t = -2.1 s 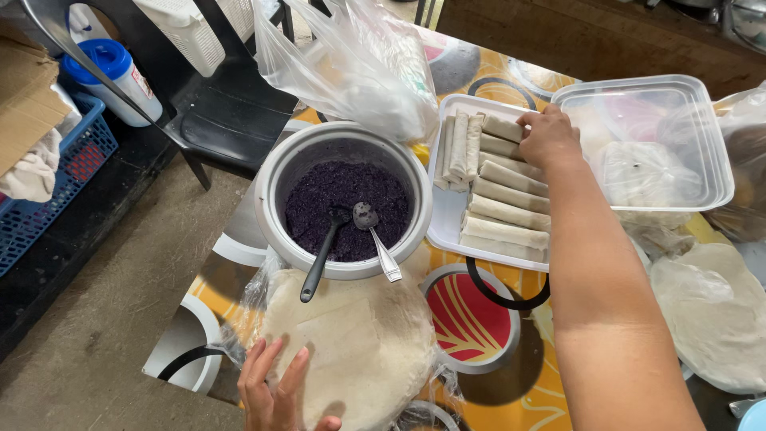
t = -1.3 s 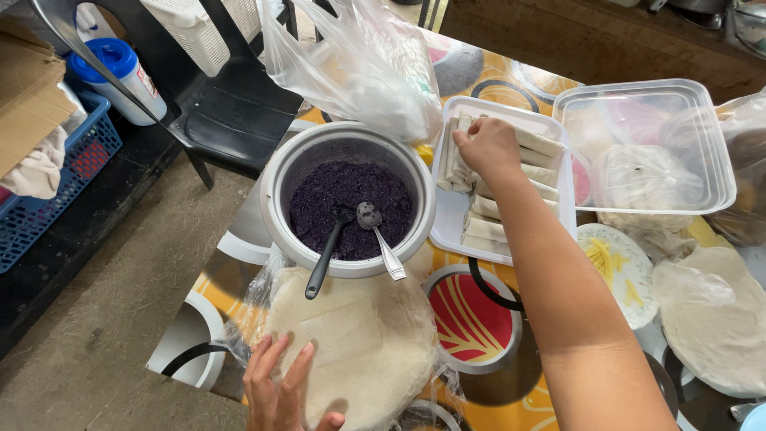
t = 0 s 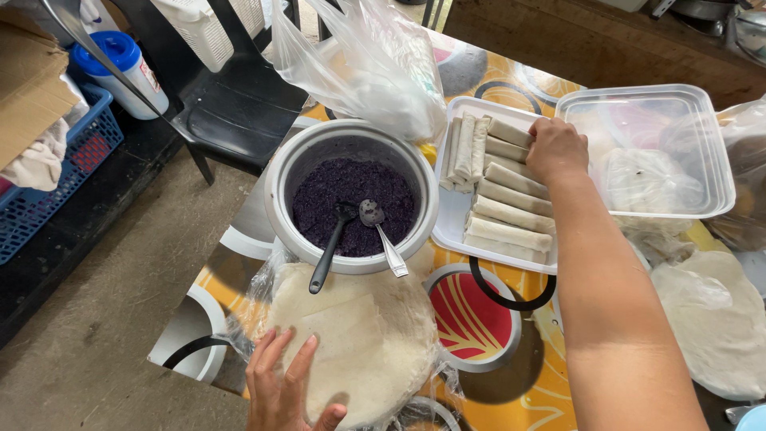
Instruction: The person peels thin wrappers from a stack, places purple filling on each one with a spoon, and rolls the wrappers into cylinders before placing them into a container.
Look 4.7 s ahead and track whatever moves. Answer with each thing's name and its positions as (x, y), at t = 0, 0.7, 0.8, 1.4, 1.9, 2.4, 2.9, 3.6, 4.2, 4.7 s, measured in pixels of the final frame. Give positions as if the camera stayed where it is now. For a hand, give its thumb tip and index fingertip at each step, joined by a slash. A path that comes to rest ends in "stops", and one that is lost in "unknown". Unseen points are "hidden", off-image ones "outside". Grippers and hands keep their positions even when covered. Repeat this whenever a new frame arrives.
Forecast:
left hand: (341, 402)/(312, 341) (340, 409)/(309, 344) (340, 412)/(310, 344) (325, 429)/(299, 361) outside outside outside outside outside outside
right hand: (534, 143)/(532, 136) (454, 137)/(463, 126) (448, 142)/(458, 128) (477, 158)/(480, 138) outside outside outside outside outside outside

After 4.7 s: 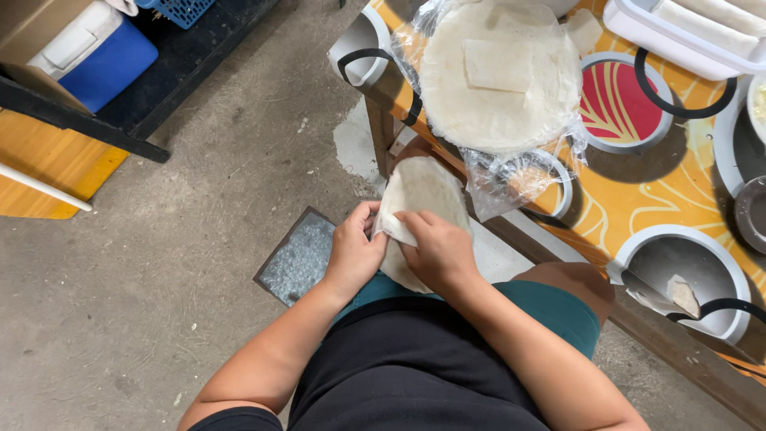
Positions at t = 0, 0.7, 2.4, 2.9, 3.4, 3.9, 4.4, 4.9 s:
small stack of round wrappers: (425, 215) (425, 239) (432, 223) (409, 205) stops
thin round wrapper: (395, 225) (424, 196) (536, 242) (413, 242) (403, 244) (413, 242) stops
left hand: (388, 225)/(389, 204) (395, 208)/(385, 208) (402, 205)/(388, 184) (372, 247)/(380, 236) (389, 241)/(394, 230) (400, 253)/(407, 231) (416, 264)/(410, 235) (415, 263)/(408, 232)
right hand: (406, 241)/(400, 218) (457, 205)/(463, 202) (537, 257)/(541, 228) (406, 272)/(398, 258) (410, 271)/(408, 252) (419, 265)/(420, 244) (425, 255)/(430, 235) (423, 262)/(439, 242)

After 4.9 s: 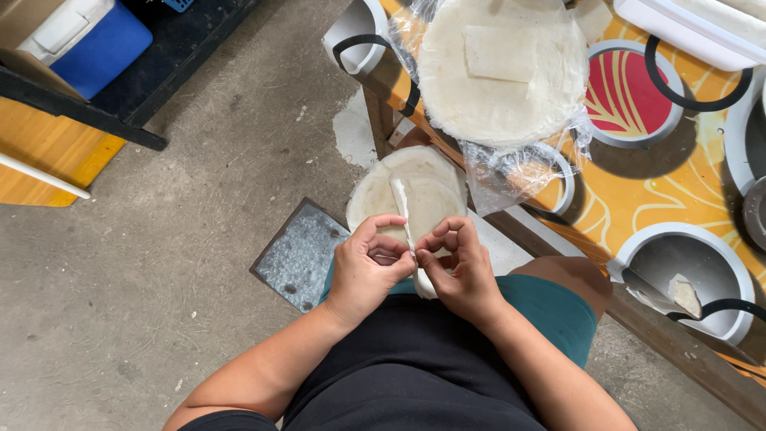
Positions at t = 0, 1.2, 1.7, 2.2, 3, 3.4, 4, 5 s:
thin round wrapper: (410, 237) (432, 229) (438, 233) (425, 223) (460, 226) (479, 220) (477, 265) (557, 241)
thin round wrapper: hidden hidden hidden hidden hidden hidden (438, 255) (456, 233)
left hand: (412, 255)/(405, 222) (428, 243)/(425, 218) (415, 242)/(423, 229) (398, 199)/(397, 181) (404, 178)/(399, 179) (416, 191)/(431, 183) (470, 224)/(454, 211) (451, 202)/(441, 205)
right hand: (421, 254)/(437, 233) (429, 248)/(426, 241) (448, 217)/(446, 210) (461, 215)/(458, 207) (530, 198)/(532, 202) (545, 217)/(550, 209) (522, 210)/(526, 211) (630, 209)/(606, 218)

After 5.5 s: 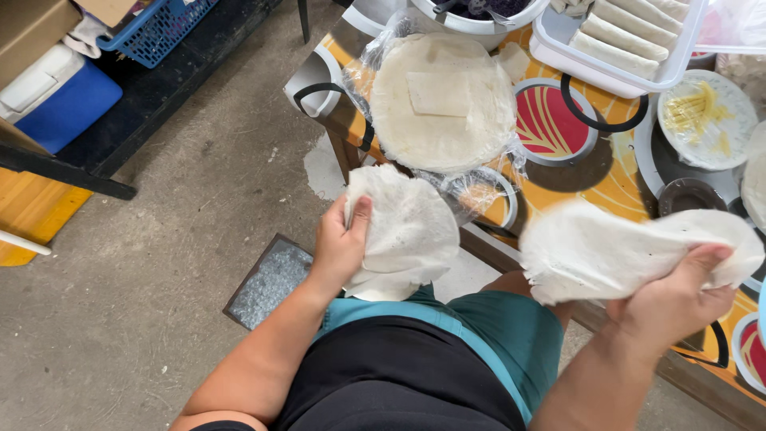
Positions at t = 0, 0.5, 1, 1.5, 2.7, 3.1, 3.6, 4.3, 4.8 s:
black plastic spatula: (444, 8) (444, 8) (444, 8) (444, 8) (444, 8) (444, 8) (444, 8) (444, 8) outside
metal spoon: (494, 17) (494, 17) (494, 17) (494, 17) (494, 17) (494, 17) (494, 17) (494, 17) outside
thin round wrapper: (628, 254) (500, 311) (605, 206) (549, 202) stops
thin round wrapper: (401, 232) (389, 243) (389, 243) (389, 243) (389, 243) (389, 243) (389, 243) hidden hidden
torn piece of wrapper: (437, 93) (437, 93) (437, 93) (437, 93) (522, 243) (527, 308) (565, 217) (535, 200) (535, 200)
left hand: (368, 200)/(372, 199) (487, 325)/(498, 234) (581, 169)/(584, 159) (502, 201)/(522, 200) (523, 224)/(515, 216) (489, 321)/(517, 290) (525, 174)/(534, 153) (483, 41)/(475, 29) (378, 12)/(371, 3)
right hand: (729, 247)/(704, 234) (501, 328)/(497, 295) (698, 236)/(724, 212) (582, 258)/(587, 244) (537, 233)/(548, 213) (552, 304)/(561, 297) (629, 221)/(630, 218) (559, 63)/(566, 61) outside

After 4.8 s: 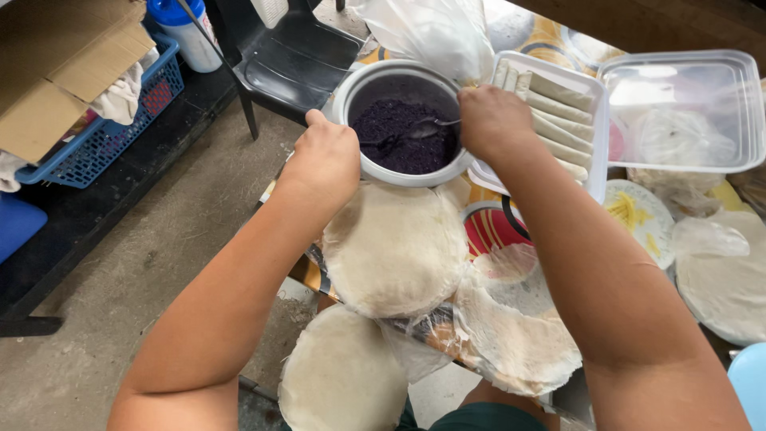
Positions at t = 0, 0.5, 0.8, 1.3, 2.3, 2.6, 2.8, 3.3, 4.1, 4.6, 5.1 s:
black plastic spatula: (376, 144) (406, 83) (408, 80) (411, 86) (410, 90) (403, 71) (375, 66) (475, 220) (489, 301) (489, 299) (485, 296)
metal spoon: (440, 125) (450, 111) (459, 128) (458, 124) (433, 164) (428, 151) (451, 135) (554, 254) (557, 341) (556, 341) (583, 347)
left hand: (342, 163)/(334, 152) (374, 125)/(368, 123) (376, 130)/(371, 124) (380, 138)/(375, 133) (381, 134)/(374, 130) (376, 125)/(369, 118) (358, 122)/(355, 114) (418, 232)/(421, 221) (448, 290)/(471, 289) (445, 283)/(470, 285) (442, 286)/(465, 281)
right hand: (475, 116)/(467, 111) (471, 128)/(473, 126) (476, 152)/(469, 140) (478, 133)/(471, 132) (461, 169)/(439, 165) (464, 154)/(441, 149) (484, 150)/(466, 138) (585, 279)/(581, 260) (586, 363)/(583, 354) (585, 361)/(583, 355) (611, 372)/(612, 361)

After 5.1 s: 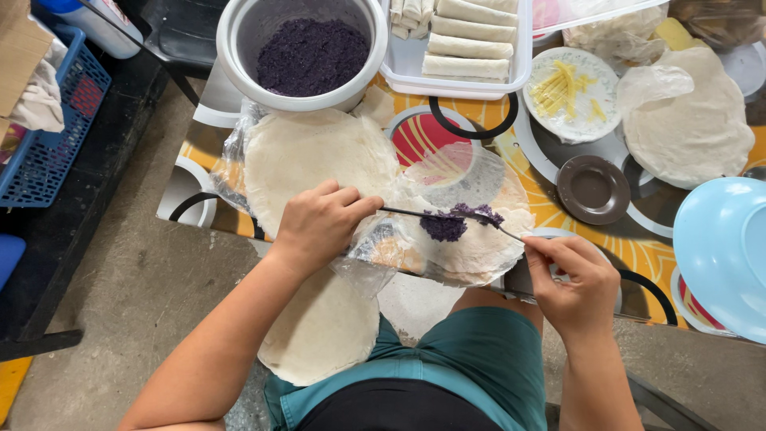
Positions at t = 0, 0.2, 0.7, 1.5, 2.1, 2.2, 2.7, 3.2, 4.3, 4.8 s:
black plastic spatula: (410, 213) (413, 211) (415, 212) (415, 213) (415, 212) (416, 212) (415, 212) (412, 211) (396, 160) (290, 96)
metal spoon: (505, 231) (484, 242) (473, 245) (510, 242) (511, 245) (512, 245) (525, 243) (481, 243) (521, 240) (330, 63)
left hand: (356, 213)/(377, 202) (367, 208)/(380, 200) (368, 207)/(383, 203) (366, 208)/(380, 201) (373, 210)/(379, 202) (373, 210)/(379, 202) (371, 211)/(378, 203) (368, 206)/(372, 203) (375, 215)/(374, 216) (301, 102)/(283, 83)
right hand: (531, 246)/(528, 235) (513, 258)/(511, 246) (509, 267)/(493, 251) (546, 262)/(536, 245) (540, 267)/(535, 254) (539, 265)/(538, 253) (547, 261)/(548, 251) (510, 264)/(507, 250) (540, 259)/(544, 245) (370, 90)/(352, 55)

